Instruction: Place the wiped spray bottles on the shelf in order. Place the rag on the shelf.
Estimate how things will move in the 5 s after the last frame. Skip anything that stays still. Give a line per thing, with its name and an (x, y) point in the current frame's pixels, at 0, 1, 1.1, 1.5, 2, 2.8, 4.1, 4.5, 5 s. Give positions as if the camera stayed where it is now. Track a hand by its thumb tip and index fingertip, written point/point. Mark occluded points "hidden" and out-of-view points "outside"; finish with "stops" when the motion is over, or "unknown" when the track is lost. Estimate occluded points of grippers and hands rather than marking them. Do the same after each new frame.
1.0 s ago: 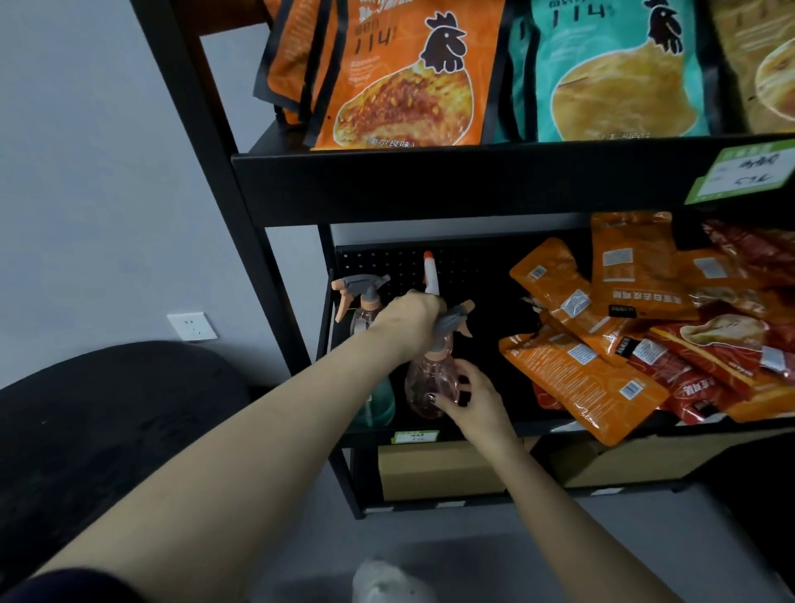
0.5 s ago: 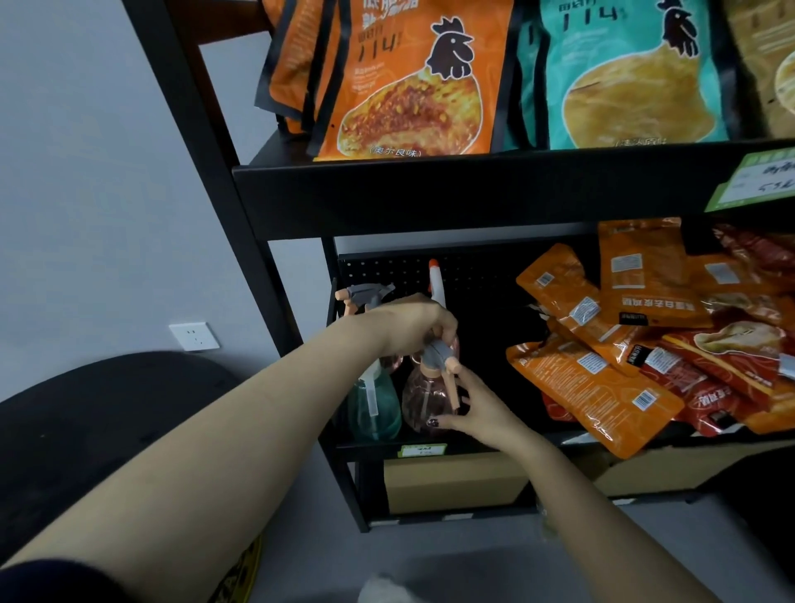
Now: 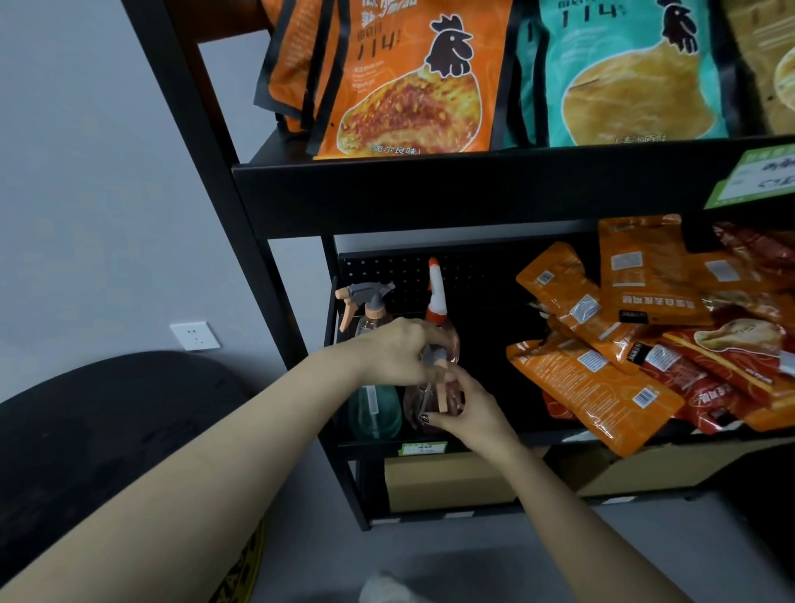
pink spray bottle with red and white trigger: (440, 321) (426, 307) (423, 310) (422, 314) (417, 326) (416, 335) stops
pink spray bottle with grey and peach trigger: (373, 318) (373, 318) (373, 318) (373, 318) (373, 318) (372, 326) hidden (356, 336) (356, 336)
left hand: (452, 375)/(453, 349) (424, 299)/(427, 290) (427, 288)/(433, 278) (436, 288)/(440, 281) (451, 307)/(434, 294) (355, 289)/(358, 282) (400, 315)/(376, 294) (363, 425)/(347, 355) (192, 590)/(192, 472)
right hand: (424, 414)/(443, 357) (436, 352)/(444, 328) (436, 351)/(444, 323) (427, 348)/(429, 319) (427, 358)/(429, 314) (434, 356)/(436, 320) (454, 346)/(457, 314) (456, 402)/(459, 343) (306, 542)/(298, 437)

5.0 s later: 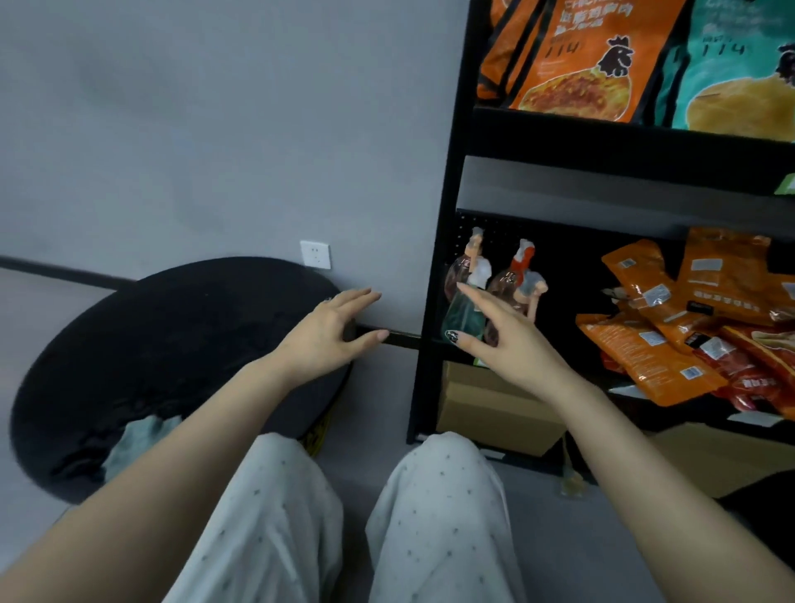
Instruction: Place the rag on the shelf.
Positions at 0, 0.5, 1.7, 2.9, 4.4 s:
grey-green rag: (139, 445) (139, 445) (156, 456) (370, 353) (571, 375)
left hand: (394, 332)/(383, 289) (173, 392)/(166, 358) (143, 432)/(132, 431) (358, 335)/(354, 332) (540, 349)/(561, 331)
right hand: (452, 334)/(457, 279) (238, 387)/(232, 339) (172, 437)/(173, 414) (396, 342)/(392, 330) (591, 353)/(586, 344)

